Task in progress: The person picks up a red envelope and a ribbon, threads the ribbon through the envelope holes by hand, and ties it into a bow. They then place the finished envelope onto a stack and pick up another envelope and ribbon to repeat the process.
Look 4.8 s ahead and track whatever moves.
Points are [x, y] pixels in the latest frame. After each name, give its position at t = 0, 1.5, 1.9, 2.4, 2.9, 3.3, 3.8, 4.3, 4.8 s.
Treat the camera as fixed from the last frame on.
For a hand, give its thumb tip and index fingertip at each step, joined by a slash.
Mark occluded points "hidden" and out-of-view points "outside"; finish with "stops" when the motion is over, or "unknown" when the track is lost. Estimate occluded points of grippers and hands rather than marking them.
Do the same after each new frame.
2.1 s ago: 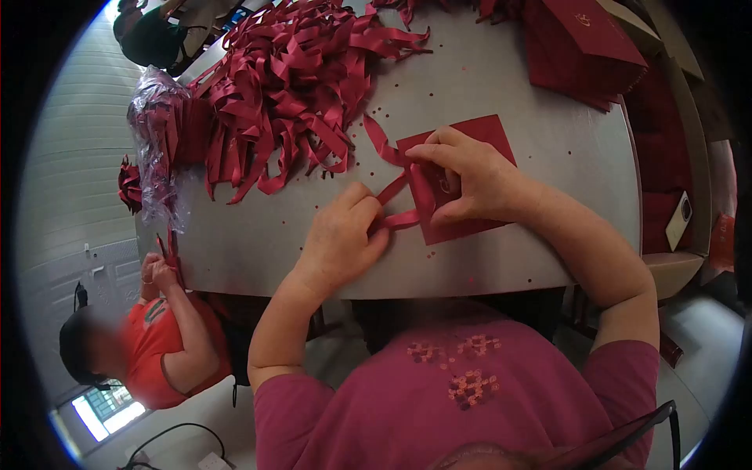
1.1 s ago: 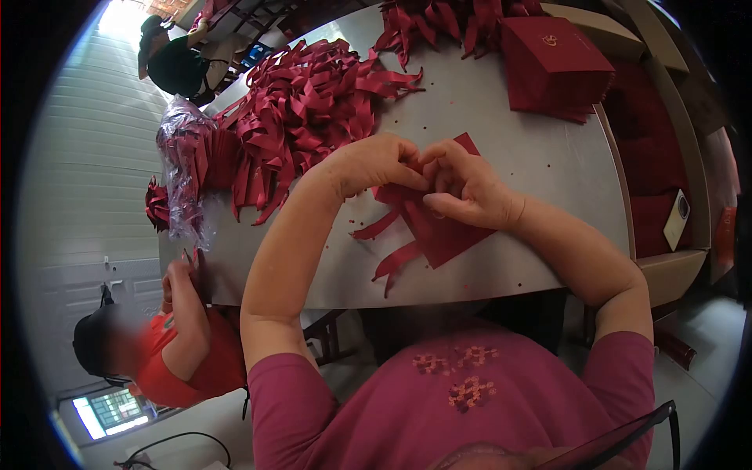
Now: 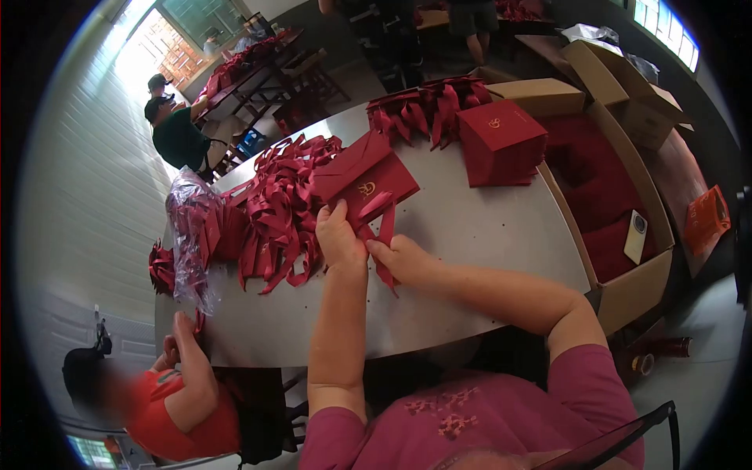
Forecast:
red envelope with ribbon handles: [364, 182] [401, 108] stops
red envelope with gold logo: [501, 123] [501, 123] [506, 125] [485, 128] [438, 226] [434, 209] [439, 228] [464, 265] [453, 268]
left hand: [339, 199]/[339, 193] [383, 115]/[368, 122] [516, 153]/[500, 127] [465, 149]/[466, 145] [437, 272]/[436, 269] [447, 252]/[452, 236] [419, 226]/[401, 217] [427, 234]/[426, 220] [434, 227]/[429, 209]
right hand: [368, 242]/[382, 270] [409, 282]/[407, 285] [406, 285]/[405, 287] [406, 289]/[406, 292] [435, 299]/[432, 292] [457, 227]/[454, 206] [455, 233]/[453, 209] [366, 246]/[361, 243] [337, 252]/[338, 250]

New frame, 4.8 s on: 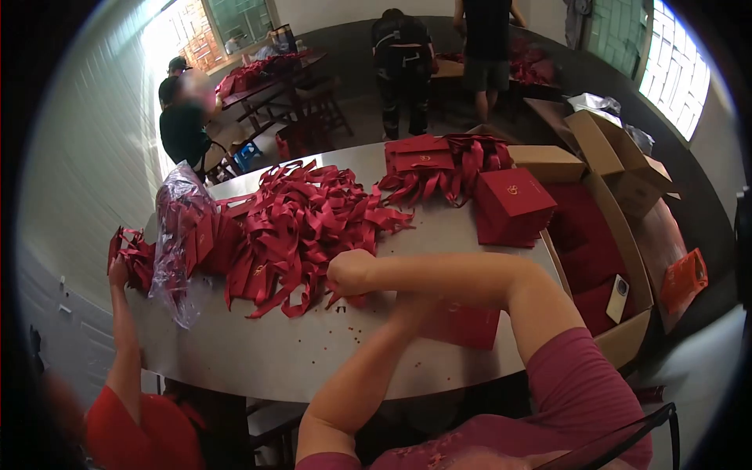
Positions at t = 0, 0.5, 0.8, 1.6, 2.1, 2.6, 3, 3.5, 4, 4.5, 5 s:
red envelope with gold logo: [461, 320] [464, 301] [465, 289] [454, 305] [451, 304] [453, 302] [450, 299] [444, 295] [441, 293] [456, 302] [464, 298]
red satin ribbon: hidden [339, 251] [474, 234] [512, 291] [512, 297] [516, 292] [515, 290] [507, 293] [508, 293] [514, 290] [519, 291]
left hand: [454, 278]/[449, 261] [438, 277]/[441, 264] [433, 277]/[435, 269] [429, 278]/[430, 275] [433, 276]/[437, 274] [437, 274]/[440, 270] [444, 280]/[444, 270] [440, 276]/[437, 271] [416, 258]/[422, 262] [437, 277]/[440, 276] [448, 285]/[447, 282]
right hand: [342, 289]/[342, 287] [337, 255]/[327, 242] [485, 211]/[468, 175] [457, 278]/[457, 274] [461, 269]/[457, 266] [459, 272]/[456, 271] [454, 270]/[450, 267] [448, 272]/[443, 270] [446, 277]/[443, 277] [455, 282]/[454, 279] [458, 285]/[461, 281]

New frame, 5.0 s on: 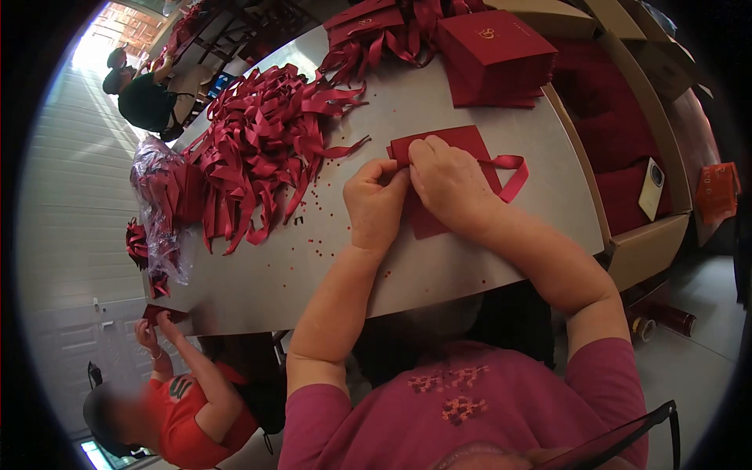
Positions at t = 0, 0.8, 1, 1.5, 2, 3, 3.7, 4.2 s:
red envelope with gold logo: [443, 181] [446, 183] [447, 180] [447, 189] [446, 191] [418, 172] [424, 170] [427, 173]
red satin ribbon: [511, 172] [512, 163] [514, 164] [511, 163] [425, 174] [435, 116] [414, 142] [412, 138]
left hand: [406, 170]/[405, 166] [400, 176]/[404, 172] [405, 177]/[411, 164] [398, 180]/[400, 172] [375, 183]/[372, 182] [342, 159]/[337, 147] [388, 184]/[381, 174] [380, 180]/[380, 167]
right hand: [417, 168]/[421, 163] [417, 157]/[425, 158] [418, 157]/[428, 155] [407, 154]/[420, 157] [439, 180]/[440, 165] [522, 89]/[503, 57] [420, 181]/[415, 169] [420, 174]/[421, 169]

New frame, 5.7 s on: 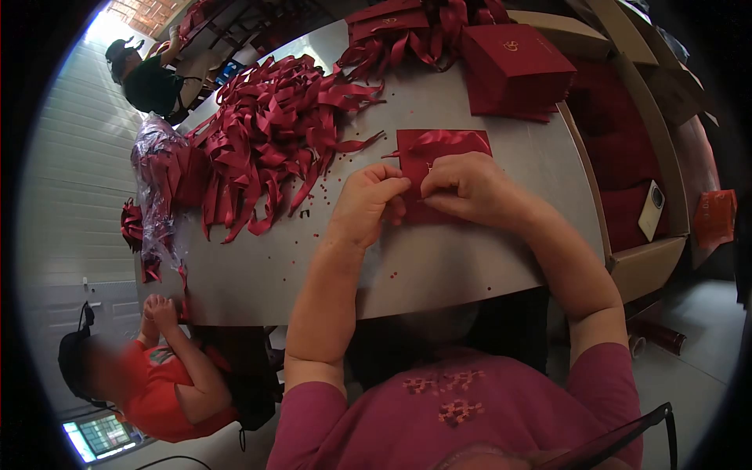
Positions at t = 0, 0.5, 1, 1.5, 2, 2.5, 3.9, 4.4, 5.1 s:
red envelope with gold logo: [445, 176] [447, 174] [429, 160] [435, 144] [433, 143] [428, 151] [446, 158] [445, 157] [434, 159]
red satin ribbon: [444, 140] [436, 140] [417, 133] [426, 127] [430, 124] [422, 124] [467, 138] [463, 128] [438, 128]
left hand: [407, 179]/[405, 179] [416, 189]/[415, 183] [409, 180]/[407, 176] [410, 180]/[413, 172] [408, 176]/[410, 169] [405, 173]/[407, 167] [411, 187]/[419, 179] [411, 187]/[419, 179] [379, 191]/[378, 191]
right hand: [435, 199]/[431, 193] [431, 195]/[433, 191] [427, 182]/[424, 174] [430, 179]/[433, 173] [423, 183]/[424, 172] [426, 174]/[425, 168] [457, 135]/[466, 126] [466, 107]/[456, 102] [449, 123]/[441, 106]

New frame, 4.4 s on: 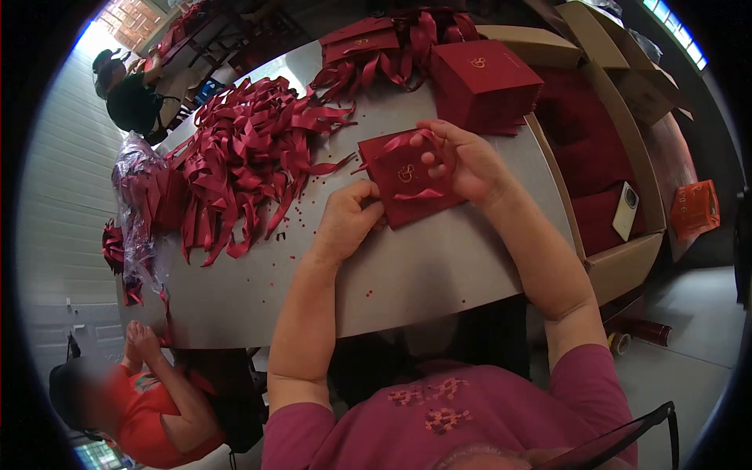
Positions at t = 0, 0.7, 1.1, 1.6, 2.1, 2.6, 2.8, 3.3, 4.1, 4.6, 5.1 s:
red envelope with gold logo: [415, 176] [402, 178] [403, 178] [398, 183] [396, 188] [396, 189] [395, 190] [394, 192] [395, 194] [395, 196] [390, 184]
red satin ribbon: [431, 147] [407, 149] [403, 147] [399, 157] [402, 155] [401, 158] [401, 159] [399, 162] [391, 189] [384, 214] [355, 200]
left hand: [382, 207]/[390, 199] [352, 212]/[350, 212] [363, 196]/[358, 192] [359, 200]/[355, 200] [352, 222]/[348, 218] [347, 220]/[337, 221] [356, 206]/[347, 201] [351, 228]/[348, 211] [356, 247]/[351, 246] [347, 253]/[343, 218] [399, 231]/[408, 209]
right hand: [433, 127]/[424, 122] [418, 143]/[410, 126] [417, 147]/[408, 126] [412, 151]/[397, 133] [412, 141]/[399, 131] [410, 141]/[395, 134] [406, 144]/[393, 135] [402, 151]/[390, 139] [398, 162]/[387, 149] [393, 161]/[384, 150] [464, 99]/[423, 97]

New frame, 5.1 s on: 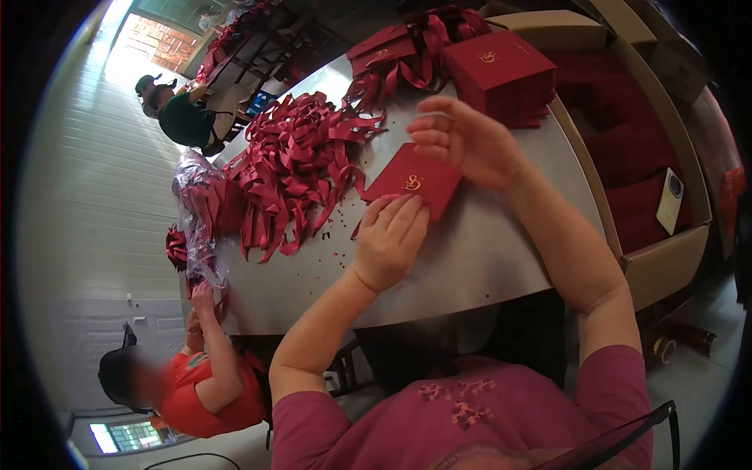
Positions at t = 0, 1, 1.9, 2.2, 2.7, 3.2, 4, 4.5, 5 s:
red envelope with gold logo: [414, 186] [451, 232] stops
red satin ribbon: [378, 202] [387, 272] [387, 272] [387, 272] [387, 272] [387, 272] [387, 272] [387, 272] [402, 176]
red satin ribbon: hidden [360, 175] [478, 131] [467, 141] [464, 153] [463, 153] [482, 124] [563, 175] [497, 218]
left hand: [418, 228]/[424, 208] [357, 177]/[359, 173] [365, 387]/[368, 387] [213, 365]/[223, 353] [284, 379]/[296, 368] [395, 260]/[406, 260] [410, 395]/[419, 397] [350, 371]/[358, 375] [414, 202]/[406, 197]
right hand: [458, 100]/[421, 104] [423, 147]/[420, 149] [490, 79]/[480, 80] [465, 97]/[459, 100] [453, 110]/[448, 116] [453, 113]/[447, 116] [491, 73]/[475, 70] [565, 134]/[532, 128] [442, 198]/[442, 201]

